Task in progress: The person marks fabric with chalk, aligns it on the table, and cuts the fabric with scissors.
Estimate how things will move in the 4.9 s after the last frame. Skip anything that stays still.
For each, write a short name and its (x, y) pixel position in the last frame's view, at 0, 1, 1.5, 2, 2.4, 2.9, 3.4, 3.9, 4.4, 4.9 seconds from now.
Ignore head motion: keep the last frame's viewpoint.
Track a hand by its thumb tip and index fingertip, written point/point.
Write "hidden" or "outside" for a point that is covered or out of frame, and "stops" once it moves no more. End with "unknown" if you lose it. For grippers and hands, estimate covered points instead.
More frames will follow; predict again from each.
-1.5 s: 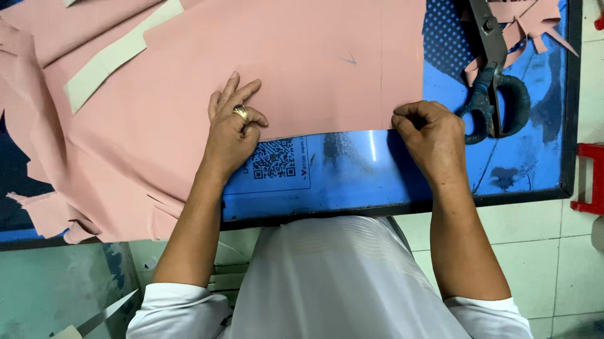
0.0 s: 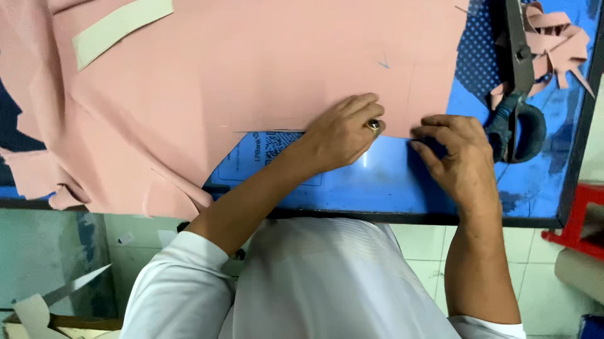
cut pink fabric panel: (330, 66) (337, 67) (340, 66) (339, 66) (339, 66) (337, 64) (337, 65) (335, 65) (328, 58) (306, 60)
left hand: (375, 128)/(374, 125) (392, 131)/(383, 131) (396, 121)/(384, 126) (394, 124)/(382, 129) (393, 104)/(393, 102) (372, 107)/(376, 99) (379, 134)/(380, 126) (381, 132)/(380, 129) (303, 126)/(305, 127) (217, 117)/(225, 100)
right hand: (415, 138)/(418, 128) (424, 128)/(426, 130) (427, 124)/(428, 125) (426, 126)/(429, 125) (432, 97)/(431, 95) (430, 97)/(430, 91) (427, 131)/(426, 132) (419, 136)/(419, 134) (386, 120)/(380, 112) (384, 119)/(381, 107)

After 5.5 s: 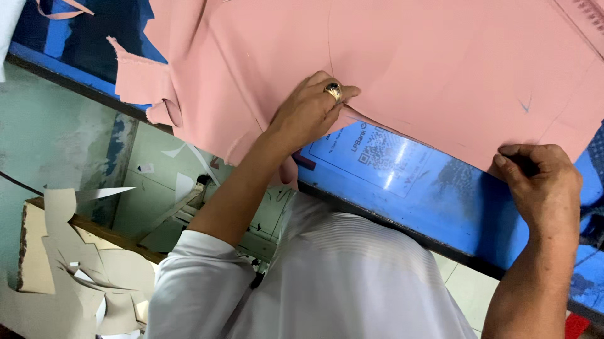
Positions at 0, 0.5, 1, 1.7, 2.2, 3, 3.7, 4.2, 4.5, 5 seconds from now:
left hand: (340, 101)/(358, 90) (345, 106)/(361, 94) (385, 101)/(380, 99) (392, 117)/(388, 124) (358, 107)/(368, 94) (341, 105)/(359, 86) (338, 105)/(359, 84) (329, 106)/(356, 83) (334, 97)/(353, 80) (408, 122)/(422, 87)
right hand: (501, 161)/(505, 149) (501, 160)/(504, 149) (508, 158)/(505, 150) (507, 157)/(507, 150) (506, 158)/(506, 150) (503, 158)/(507, 149) (503, 158)/(508, 148) (504, 158)/(508, 149) (503, 156)/(507, 147) (598, 168)/(592, 160)

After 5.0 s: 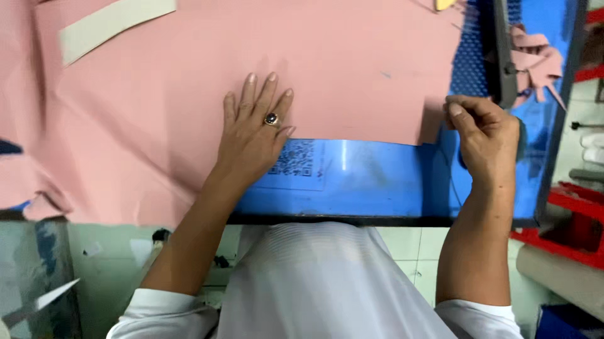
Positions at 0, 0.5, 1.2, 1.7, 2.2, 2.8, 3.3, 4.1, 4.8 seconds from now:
large tailor's scissors with blue-wrapped handles: (506, 80) (514, 91) (478, 217) (424, 237) (415, 216) (419, 218) (424, 205) (430, 186) (437, 167)
left hand: (290, 128)/(288, 92) (367, 126)/(372, 108) (410, 129)/(421, 110) (416, 129)/(428, 107) (418, 132)/(428, 106) (421, 128)/(432, 101) (429, 94)/(438, 71) (429, 93)/(443, 68) (429, 94)/(445, 66)
right hand: (452, 112)/(446, 106) (493, 151)/(524, 112) (459, 245)/(462, 265) (405, 288)/(387, 271) (386, 260)/(384, 259) (392, 271)/(385, 265) (393, 256)/(391, 262) (399, 240)/(395, 245) (404, 219)/(400, 224)

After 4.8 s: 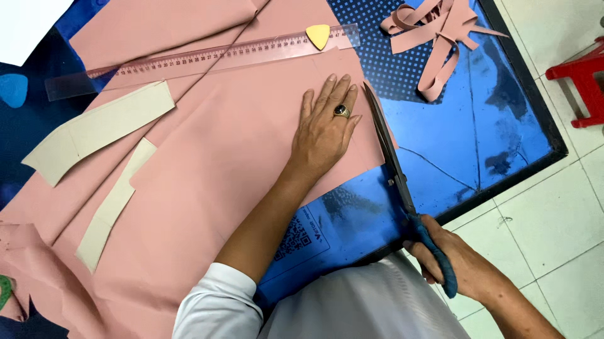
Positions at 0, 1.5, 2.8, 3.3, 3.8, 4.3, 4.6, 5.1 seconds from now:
large tailor's scissors with blue-wrapped handles: (401, 186) (427, 237) (342, 180) (336, 168) (351, 216) (320, 283) (322, 278) (320, 295)
large pink fabric sheet: (142, 275) (142, 275) (142, 275) (142, 275) (142, 275) (142, 300) (139, 305) (138, 310)
left hand: (359, 118)/(355, 88) (323, 176)/(326, 165) (231, 275)/(222, 277) (221, 288)/(221, 286) (220, 284)/(218, 279) (208, 287)/(212, 284) (208, 288)/(212, 286) (203, 283)/(206, 275)
right hand: (406, 244)/(407, 246) (439, 286)/(425, 262) (397, 181)/(375, 174) (387, 158)/(366, 153) (410, 236)/(399, 227) (346, 336)/(344, 317) (350, 331)/(355, 319) outside/(348, 332)

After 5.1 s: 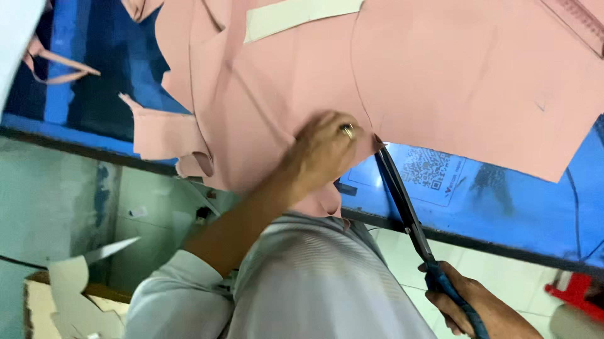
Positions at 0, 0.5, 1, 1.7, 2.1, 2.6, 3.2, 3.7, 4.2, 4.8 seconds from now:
large tailor's scissors with blue-wrapped handles: (418, 233) (383, 269) (339, 261) (317, 245) (297, 205) (293, 188) (296, 181) (296, 182) (298, 181) (302, 180)
cut pink fabric panel: (477, 75) (492, 92) (501, 45) stops
large pink fabric sheet: (269, 108) (280, 113) (283, 88) (286, 81) (290, 70) stops
left hand: (357, 137)/(360, 134) (406, 70)/(394, 77) (360, 160)/(350, 143) (347, 129)/(360, 127) stops
right hand: (423, 288)/(416, 277) (375, 328)/(371, 307) (309, 310)/(310, 298) (289, 292)/(297, 272) (249, 240)/(262, 227) (238, 212)/(249, 209) (245, 215)/(245, 209) (244, 203)/(251, 200) (247, 219)/(248, 213) (251, 204)/(254, 206)

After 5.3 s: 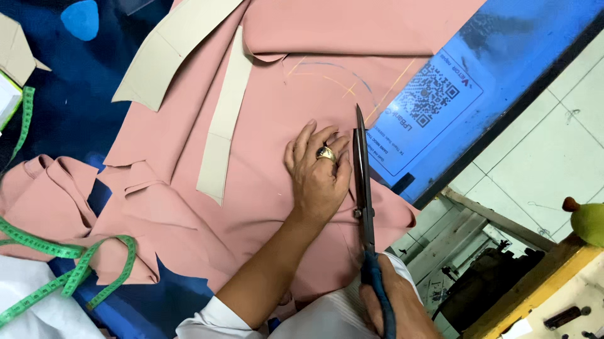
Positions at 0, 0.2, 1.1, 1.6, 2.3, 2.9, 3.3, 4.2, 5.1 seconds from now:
large tailor's scissors with blue-wrapped handles: (366, 217) (371, 216) (398, 197) (420, 176) (423, 147) (421, 120) (419, 104) (402, 81) (461, 128)
large pink fabric sheet: (264, 179) (263, 180) (256, 177) (257, 172) (259, 171) (256, 170) (255, 170) (251, 175) (247, 202)
left hand: (341, 154)/(347, 139) (341, 154)/(347, 137) (341, 151)/(346, 137) (340, 147)/(347, 134) (338, 149)/(348, 132) (341, 139)/(349, 133) (339, 139)/(346, 134) (328, 150)/(340, 130) (255, 167)/(254, 172)
right hand: (363, 281)/(368, 281) (378, 285)/(378, 286) (424, 262)/(413, 256) (455, 238)/(441, 229) (482, 193)/(465, 193) (488, 154)/(469, 158) (505, 125)/(493, 131) (489, 79)/(455, 73) (543, 145)/(491, 126)

